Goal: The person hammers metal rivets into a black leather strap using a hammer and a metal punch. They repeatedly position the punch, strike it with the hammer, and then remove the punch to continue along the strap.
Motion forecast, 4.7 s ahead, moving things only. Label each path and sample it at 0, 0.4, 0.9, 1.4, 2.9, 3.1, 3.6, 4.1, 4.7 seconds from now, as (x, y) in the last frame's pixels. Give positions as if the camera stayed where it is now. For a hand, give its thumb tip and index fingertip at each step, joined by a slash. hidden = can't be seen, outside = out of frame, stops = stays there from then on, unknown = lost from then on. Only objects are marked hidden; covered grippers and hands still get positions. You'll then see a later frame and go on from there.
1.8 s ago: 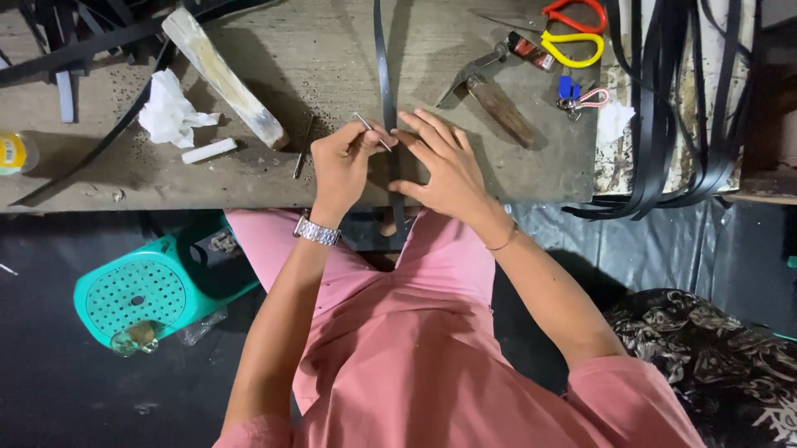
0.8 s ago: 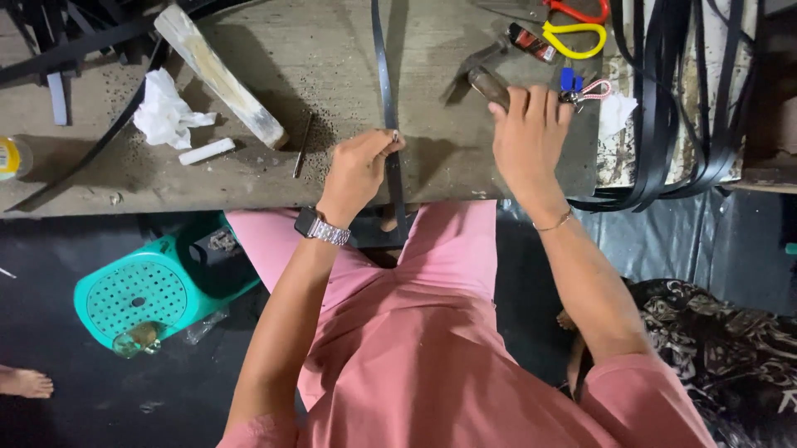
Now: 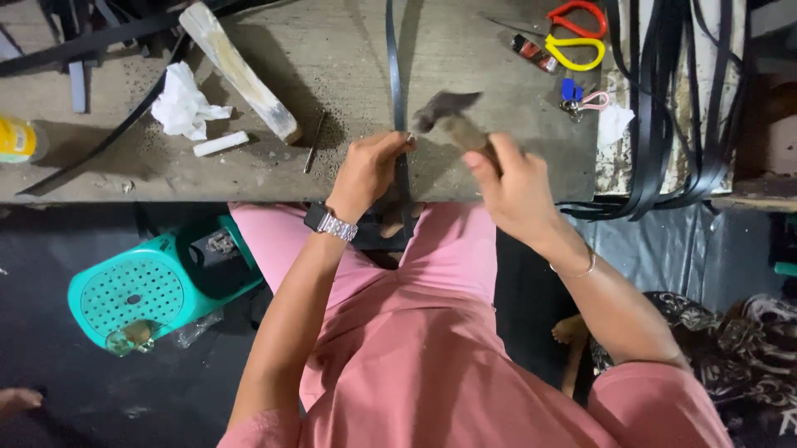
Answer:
claw hammer with wooden handle: (464, 133) (505, 89) (505, 89) (505, 89) (500, 90) (495, 93) stops
thin metal punch: (410, 138) (408, 132) (383, 119) (392, 123) (408, 127) (404, 125) (386, 117) (389, 115) (401, 121)
left hand: (400, 140)/(414, 144) (406, 136)/(412, 141) (382, 114)/(392, 119) (392, 121)/(401, 125) (397, 135)/(408, 142) (399, 131)/(406, 134) (386, 112)/(395, 118) (389, 114)/(398, 115) (394, 129)/(407, 128)
right hand: (470, 153)/(487, 161) (458, 127)/(466, 101) (406, 169)/(415, 138) (411, 170)/(417, 142) (497, 108)/(510, 92) (434, 135)/(439, 106) (405, 165)/(409, 126) (405, 165)/(414, 130) (490, 112)/(506, 101)

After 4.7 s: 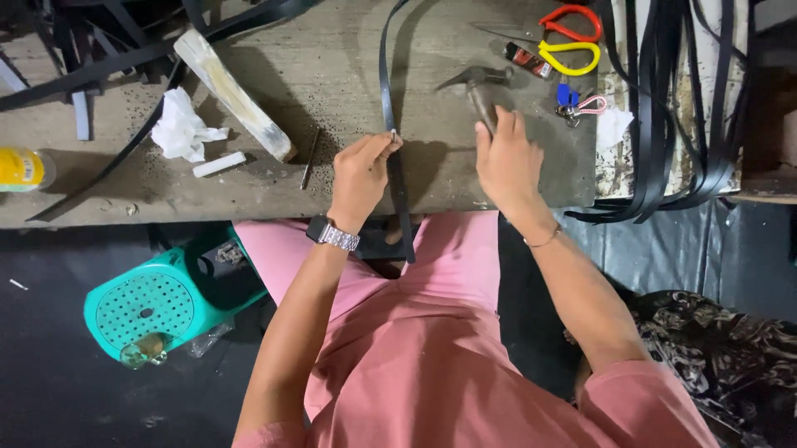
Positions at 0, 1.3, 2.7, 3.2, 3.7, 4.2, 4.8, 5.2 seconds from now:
claw hammer with wooden handle: (483, 106) (482, 111) (482, 111) (483, 110) (455, 147) (480, 104) stops
thin metal punch: (394, 136) (395, 136) (388, 134) (401, 137) (403, 139) (401, 138) (374, 132) (385, 136)
left hand: (387, 143)/(399, 142) (388, 142)/(397, 142) (392, 140)/(399, 142) (391, 145)/(403, 146) (395, 147)/(402, 154) (392, 143)/(401, 149) (373, 129)/(382, 137) (382, 139)/(390, 140)
right hand: (482, 123)/(498, 111) (422, 152)/(416, 116) (394, 185)/(404, 137) (486, 135)/(497, 129) (463, 177)/(477, 171) (467, 135)/(476, 116) (396, 192)/(402, 149) (398, 194)/(403, 150)

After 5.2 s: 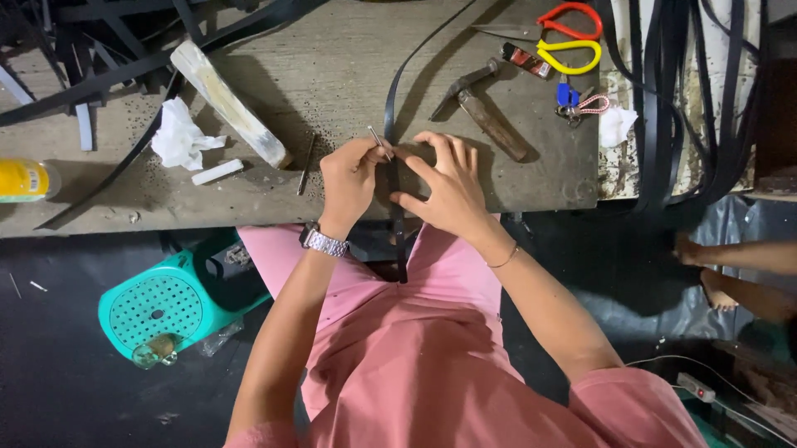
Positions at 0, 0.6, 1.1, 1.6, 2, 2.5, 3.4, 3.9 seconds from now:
claw hammer with wooden handle: (482, 113) (482, 113) (471, 141) (435, 165) (440, 156) (480, 112) stops
thin metal punch: (380, 142) (390, 146) (394, 152) (395, 152) (395, 152) (393, 148) (381, 128) (384, 131)
left hand: (377, 144)/(385, 145) (382, 154)/(393, 155) (387, 156)/(392, 159) (386, 156)/(389, 166) (388, 156)/(390, 164) (391, 153)/(391, 160) (380, 133)/(387, 138) (378, 139)/(389, 142)
right hand: (395, 199)/(399, 155) (424, 156)/(447, 122) (461, 167)/(484, 178) (446, 188)/(466, 200) (443, 182)/(467, 195) (410, 163)/(411, 129) (383, 186)/(396, 132) (381, 181)/(395, 134)

